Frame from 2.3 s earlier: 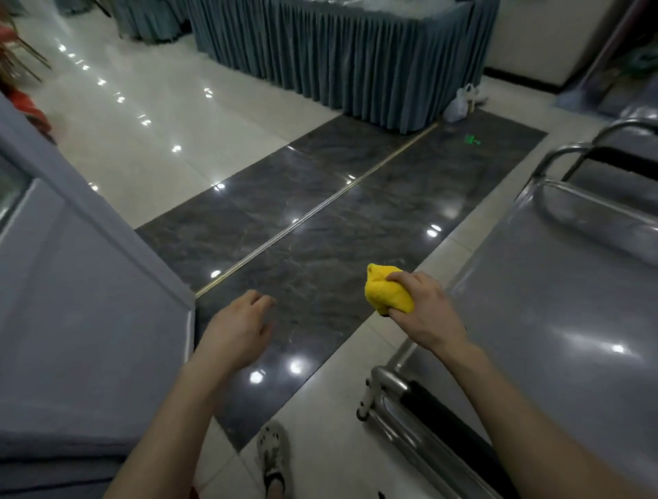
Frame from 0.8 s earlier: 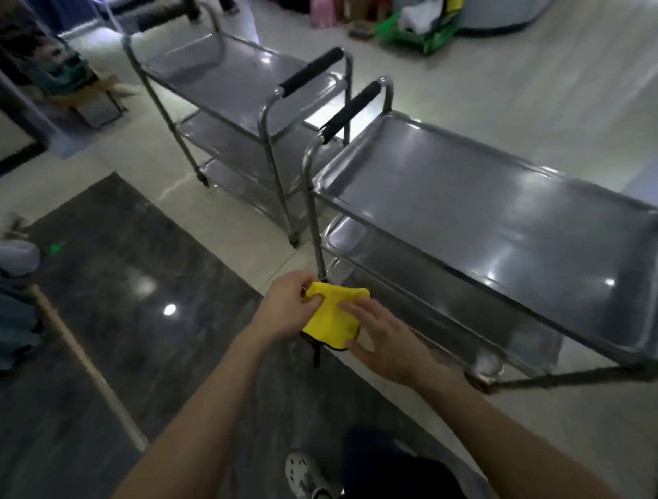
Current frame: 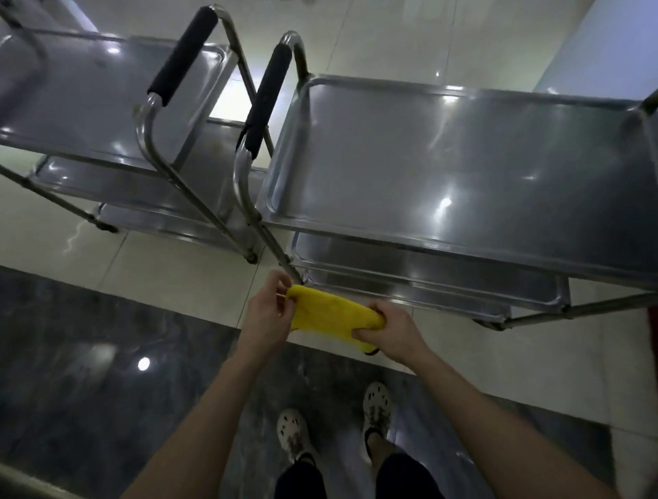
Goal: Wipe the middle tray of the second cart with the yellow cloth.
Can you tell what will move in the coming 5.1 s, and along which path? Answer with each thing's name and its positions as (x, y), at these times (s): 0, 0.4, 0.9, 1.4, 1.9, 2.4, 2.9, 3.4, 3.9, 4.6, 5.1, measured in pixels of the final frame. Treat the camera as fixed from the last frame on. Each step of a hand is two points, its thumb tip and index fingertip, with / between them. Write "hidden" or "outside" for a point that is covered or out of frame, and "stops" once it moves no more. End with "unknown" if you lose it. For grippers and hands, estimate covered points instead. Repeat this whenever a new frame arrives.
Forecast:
yellow cloth with black trim: (331, 316) (330, 301) (330, 260) (325, 261) (333, 247) (325, 181) (323, 234) (351, 243) (345, 184) (342, 225) (375, 236)
left hand: (289, 298)/(292, 287) (300, 294)/(304, 273) (311, 252)/(309, 235) (292, 263)/(276, 256) (283, 220)/(279, 232) (270, 213)/(268, 227) (268, 213)/(268, 228) (265, 200)/(262, 212) (255, 198)/(254, 208) (259, 203)/(258, 213) (323, 231)/(321, 224)
right hand: (352, 337)/(363, 321) (350, 309)/(363, 296) (354, 259)/(355, 253) (322, 260)/(330, 248) (306, 248)/(316, 228) (299, 183)/(307, 166) (301, 239)/(308, 220) (329, 245)/(341, 226) (319, 186)/(331, 169) (322, 229)/(329, 210) (345, 236)/(365, 216)

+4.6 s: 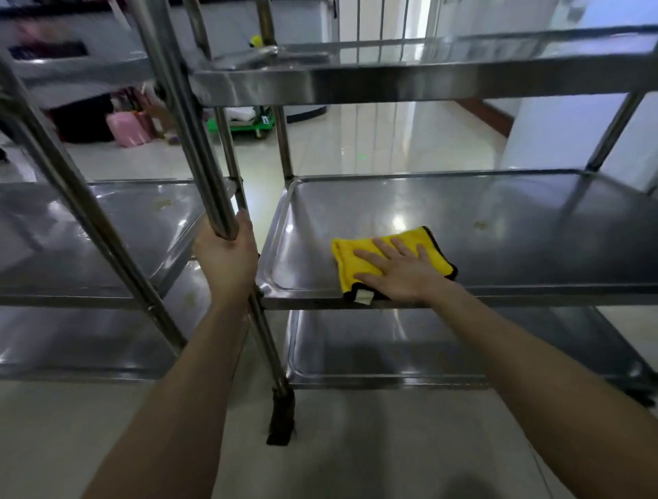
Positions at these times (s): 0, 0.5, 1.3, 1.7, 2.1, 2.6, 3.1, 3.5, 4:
yellow cloth with black trim: (391, 263) (457, 268) (432, 202) (434, 253) (566, 274) (563, 268) (491, 202) (510, 239) (523, 244)
left hand: (240, 211)/(235, 237) (375, 254)/(364, 245) (371, 266)/(353, 238) (366, 243)/(342, 231) (378, 245)/(356, 235) (477, 255)/(447, 238) (469, 250)/(441, 231) (471, 242)/(435, 226) (474, 233)/(452, 222)
right hand: (357, 274)/(359, 248) (408, 272)/(422, 247) (393, 203)/(404, 189) (394, 260)/(395, 236) (518, 271)/(523, 248) (520, 268)/(514, 244) (459, 207)/(458, 192) (501, 258)/(475, 244) (500, 249)/(490, 226)

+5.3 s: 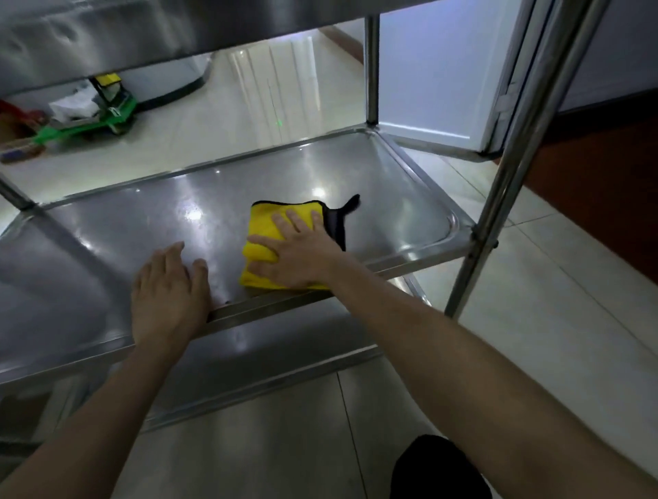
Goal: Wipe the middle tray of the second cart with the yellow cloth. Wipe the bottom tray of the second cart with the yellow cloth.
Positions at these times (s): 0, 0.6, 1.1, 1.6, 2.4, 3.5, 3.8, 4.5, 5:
yellow cloth with black trim: (291, 244) (276, 260) (383, 183) (256, 256) (259, 244) (114, 322) outside outside outside
left hand: (198, 267)/(182, 252) (201, 262)/(184, 251) (206, 270)/(192, 250) (182, 263)/(159, 247) (61, 312)/(46, 287) outside outside outside outside
right hand: (254, 265)/(257, 237) (235, 287)/(237, 255) (343, 186)/(358, 169) (225, 274)/(215, 248) (207, 257)/(237, 217) (57, 331)/(82, 299) outside outside outside

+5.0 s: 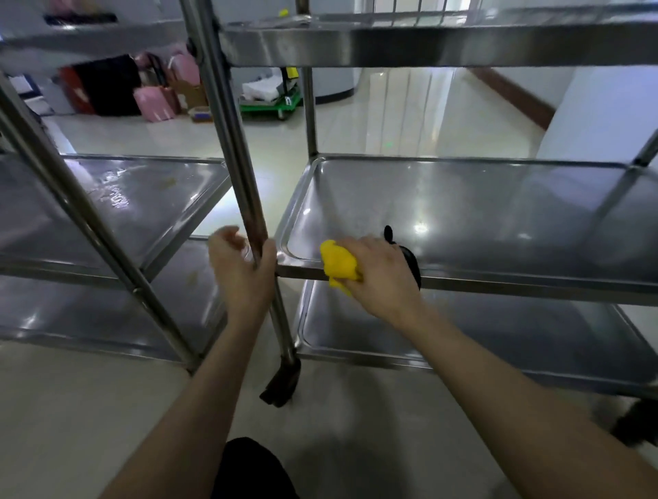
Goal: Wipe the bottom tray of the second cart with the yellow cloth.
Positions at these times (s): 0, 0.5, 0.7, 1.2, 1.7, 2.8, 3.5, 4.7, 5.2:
yellow cloth with black trim: (360, 264) (430, 391) (440, 384) (477, 375) (421, 373) (367, 330) (357, 307) (368, 296) (352, 325)
left hand: (272, 240)/(247, 238) (425, 389)/(415, 372) (440, 381)/(424, 368) (446, 350)/(439, 349) (390, 338)/(390, 338) (314, 348)/(288, 354) (280, 299)/(278, 312) (283, 299)/(280, 312) (287, 297)/(283, 309)
right hand: (333, 276)/(335, 243) (435, 348)/(444, 337) (461, 380)/(473, 330) (517, 381)/(521, 372) (455, 373)/(476, 352) (342, 338)/(349, 315) (329, 312)/(340, 291) (337, 297)/(351, 279) (329, 335)/(331, 314)

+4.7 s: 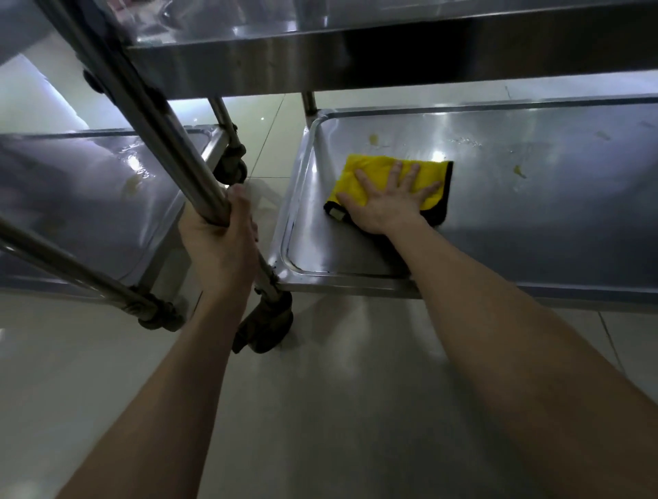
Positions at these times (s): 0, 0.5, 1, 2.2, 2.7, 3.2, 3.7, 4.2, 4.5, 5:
yellow cloth with black trim: (391, 190) (367, 233) (497, 237) (486, 207) (515, 199) (466, 230) (554, 243) outside outside outside
left hand: (237, 187)/(237, 212) (243, 183)/(241, 206) (378, 253)/(344, 226) (409, 285)/(376, 216) (416, 290)/(379, 219) (427, 287)/(371, 226) (504, 292)/(458, 205) (536, 308)/(482, 225) (535, 307)/(478, 220) (544, 309)/(485, 226)
right hand: (342, 194)/(364, 167) (330, 250)/(334, 220) (450, 246)/(461, 214) (450, 217)/(457, 190) (463, 199)/(482, 174) (432, 246)/(427, 213) (499, 254)/(499, 215) (654, 244)/outside outside (632, 199)/(645, 173)

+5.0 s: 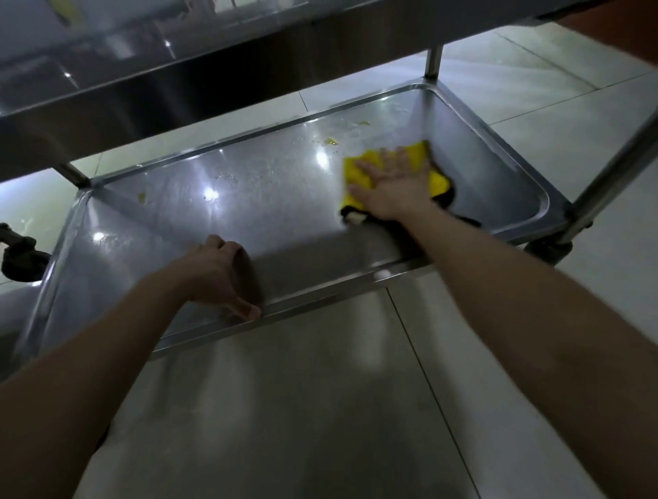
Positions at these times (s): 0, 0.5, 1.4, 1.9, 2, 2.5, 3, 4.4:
yellow cloth with black trim: (395, 182) (325, 231) (332, 258) (497, 200) (492, 189) (307, 226) (314, 222) (124, 283)
left hand: (268, 321)/(243, 251) (270, 327)/(248, 260) (271, 333)/(245, 256) (271, 331)/(246, 253) (271, 329)/(245, 250) (274, 321)/(231, 246) (151, 356)/(108, 285) (113, 366)/(37, 298)
right hand: (351, 188)/(361, 161) (280, 252)/(282, 220) (287, 282)/(286, 247) (444, 203)/(457, 171) (439, 189)/(456, 161) (266, 251)/(264, 213) (263, 227)/(319, 193) (84, 320)/(88, 272)

